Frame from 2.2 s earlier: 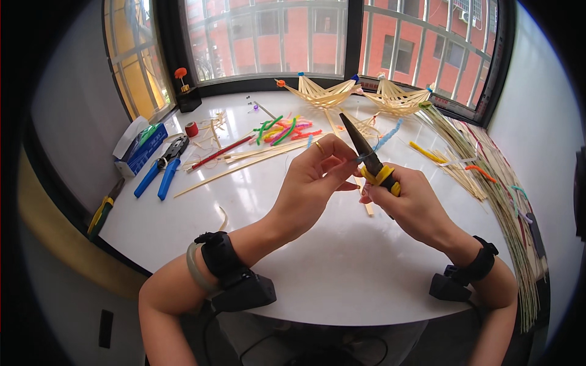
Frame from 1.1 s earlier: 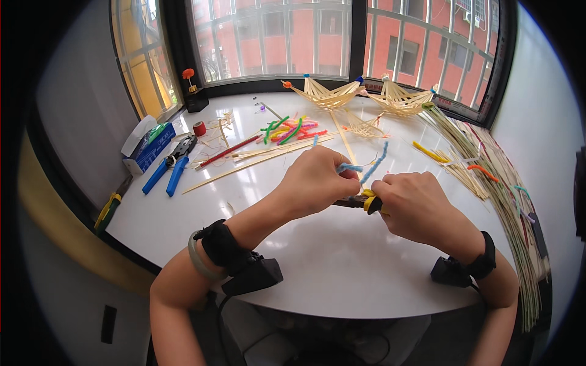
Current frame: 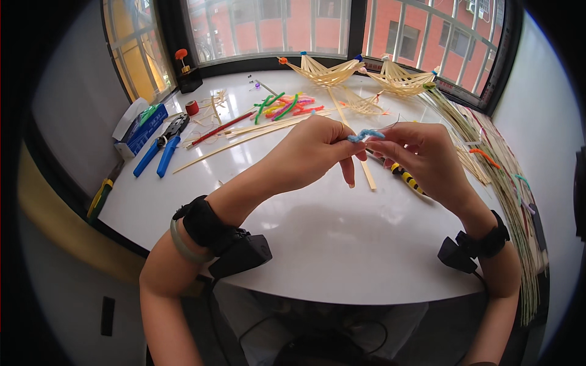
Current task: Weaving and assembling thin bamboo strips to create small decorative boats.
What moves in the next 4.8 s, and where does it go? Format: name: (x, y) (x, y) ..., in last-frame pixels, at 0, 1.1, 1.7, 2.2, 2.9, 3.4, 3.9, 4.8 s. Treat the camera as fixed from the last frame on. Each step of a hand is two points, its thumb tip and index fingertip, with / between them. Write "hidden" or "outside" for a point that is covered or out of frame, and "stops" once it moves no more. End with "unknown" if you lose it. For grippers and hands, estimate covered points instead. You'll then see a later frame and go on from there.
light blue pipe cleaner: (366, 135) (382, 157) (383, 149) (386, 154) (395, 190) (379, 120) (380, 133) (364, 132)
thin metal wire: (392, 125) (418, 168) (417, 153) (418, 178) (417, 216) (407, 128) (408, 111) (388, 128)
left hand: (361, 145)/(360, 157) (365, 156)/(377, 152) (365, 153)/(374, 149) (359, 162)/(365, 158) (371, 184)/(374, 188) (366, 137)/(355, 174) (366, 136)/(362, 177) (353, 133)/(351, 138)
right hand: (375, 148)/(377, 142) (396, 147)/(388, 166) (389, 137)/(387, 149) (391, 135)/(394, 139) (397, 129)/(399, 134) (394, 143)/(411, 95) (396, 138)/(380, 123) (377, 148)/(379, 157)

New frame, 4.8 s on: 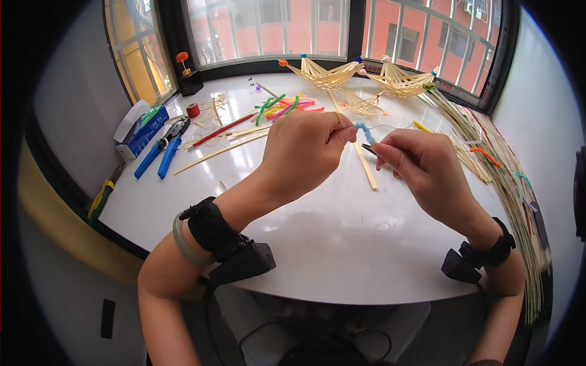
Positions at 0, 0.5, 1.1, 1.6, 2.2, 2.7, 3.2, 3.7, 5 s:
light blue pipe cleaner: (365, 131) (366, 133) (364, 143) (369, 135) (369, 122) (390, 141) (385, 143) (377, 139) (400, 113)
thin metal wire: (389, 126) (393, 125) hidden hidden hidden (420, 147) hidden hidden hidden
left hand: (354, 132)/(352, 137) (351, 129)/(350, 132) (347, 133)/(346, 136) (356, 126)/(359, 134) (361, 127)/(366, 145) (366, 155)/(373, 150) (353, 153)/(357, 151) (340, 147)/(342, 143) (268, 105)/(265, 101)
right hand: (378, 146)/(381, 155) (375, 154)/(383, 170) (380, 148)/(394, 173) (381, 149)/(385, 157) (385, 140)/(389, 137) (402, 132)/(395, 129) (398, 126)/(398, 130) (397, 134)/(401, 138) (413, 116)/(418, 138)

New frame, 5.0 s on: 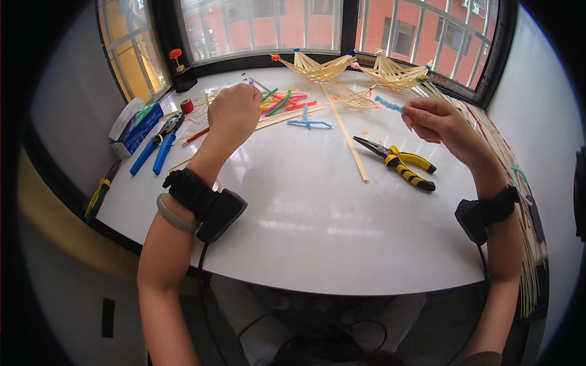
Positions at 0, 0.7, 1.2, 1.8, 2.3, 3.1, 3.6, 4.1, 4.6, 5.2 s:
yellow and black pliers: (397, 159) (397, 159) (397, 159) (397, 159) (397, 159) (397, 159) (390, 156) (403, 158) (497, 163) (499, 166)
light blue pipe cleaner: (389, 104) (362, 138) (358, 159) (314, 117) (306, 120) stops
red pencil: (196, 136) (196, 136) (196, 136) (196, 136) (196, 136) (196, 136) (203, 109) stops
curved bamboo scrap: hidden hidden hidden hidden hidden (216, 202) (216, 202) (198, 206) (200, 172) (205, 131)
orange pipe cleaner: (479, 148) (479, 148) (479, 148) (479, 148) (479, 148) (479, 148) (479, 148) (479, 148) (479, 148) (480, 120)
left hand: (259, 99)/(256, 95) (337, 142)/(330, 149) (329, 174)/(312, 184) (235, 119)/(239, 111) (237, 94)/(236, 96) (198, 110)/(190, 95) (203, 121)/(199, 115) (212, 199)/(221, 174) (207, 136)/(207, 134) (291, 162)/(290, 153)
right hand: (403, 107)/(409, 130) (386, 136)/(387, 152) (387, 139)/(390, 148) (338, 116)/(343, 115) (371, 150)/(373, 150) (401, 159)/(401, 160) (401, 168)/(401, 165) (408, 174)/(414, 159) (495, 165)/(502, 164) (476, 130)/(476, 129)

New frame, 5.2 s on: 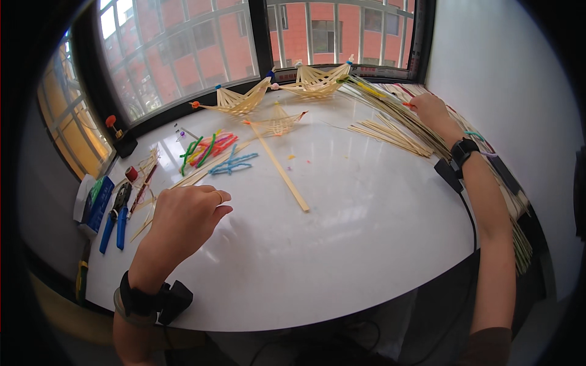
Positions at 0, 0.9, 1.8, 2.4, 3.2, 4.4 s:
orange pipe cleaner: (408, 104) (427, 123) stops
bundle of short bamboo strips: (392, 137) (362, 157) (351, 170) (362, 159) stops
wide long bamboo strip: (279, 168) (279, 168) (279, 168) (279, 168) (275, 155) (242, 166)
bunch of long bamboo strips: (197, 176) (197, 176) (197, 176) (197, 176) (197, 176) (194, 193)
left hand: (226, 212)/(224, 203) (244, 228)/(246, 218) (264, 226)/(273, 229) (265, 226)/(273, 229) (260, 220)/(267, 219) (186, 202)/(182, 196)
right hand: (416, 110)/(416, 109) (391, 177)/(388, 177) (369, 174)/(366, 168) (359, 178)/(361, 172) (306, 188)/(311, 176) (258, 211)/(259, 206)

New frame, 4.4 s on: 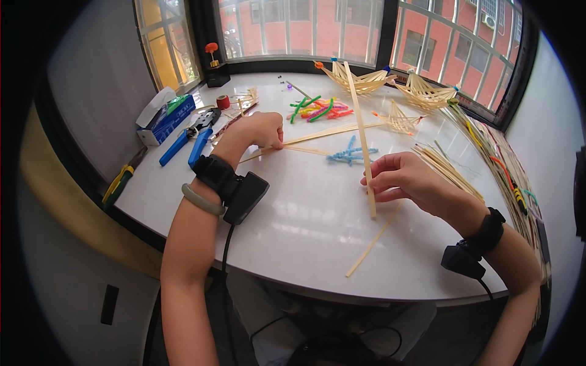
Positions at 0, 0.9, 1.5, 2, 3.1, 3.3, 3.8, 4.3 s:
wide long bamboo strip: (361, 137) (374, 104) (300, 118) (310, 146) hidden hidden hidden hidden
bunch of long bamboo strips: (291, 143) (290, 141) (288, 122) (291, 133) (286, 132) (274, 130) (253, 110) (239, 96)
left hand: (280, 148)/(275, 142) (267, 150)/(267, 142) (276, 113)/(270, 126) (310, 144)/(271, 126) (286, 142)/(267, 133) (268, 139)/(262, 132) (249, 118)/(243, 114) (237, 99)/(232, 97)
right hand: (372, 181)/(368, 178) (359, 148)/(359, 144) (288, 154)/(291, 153) (418, 152)/(422, 137) (464, 148)/(469, 148) (458, 156)/(460, 152) (460, 155)/(463, 154) (450, 161)/(453, 157)

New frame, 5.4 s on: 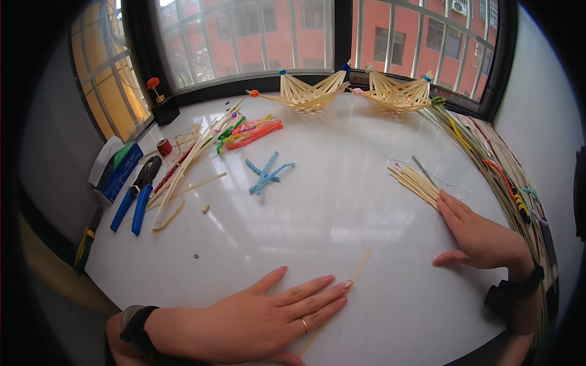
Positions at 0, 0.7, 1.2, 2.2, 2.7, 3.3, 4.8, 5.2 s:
bundle of short bamboo strips: (421, 187) (403, 198) (423, 180) (425, 182) (419, 184) stops
thin short bamboo strip: (343, 295) (328, 246) (276, 189) (338, 224) (348, 220) (348, 220) (354, 219) (354, 219)
left hand: outside/(345, 301) (321, 298)/(334, 231) (280, 264)/(300, 208) (299, 247)/(329, 222) (319, 235)/(344, 215) (345, 258)/(344, 217) (345, 243)/(354, 215) (345, 245)/(357, 218)
right hand: (435, 264)/(444, 200) (438, 231)/(421, 206) (449, 190)/(454, 187) (450, 194)/(451, 189) (439, 192)/(445, 186) (440, 182)/(443, 185) (409, 198)/(406, 184) (431, 196)/(430, 185)

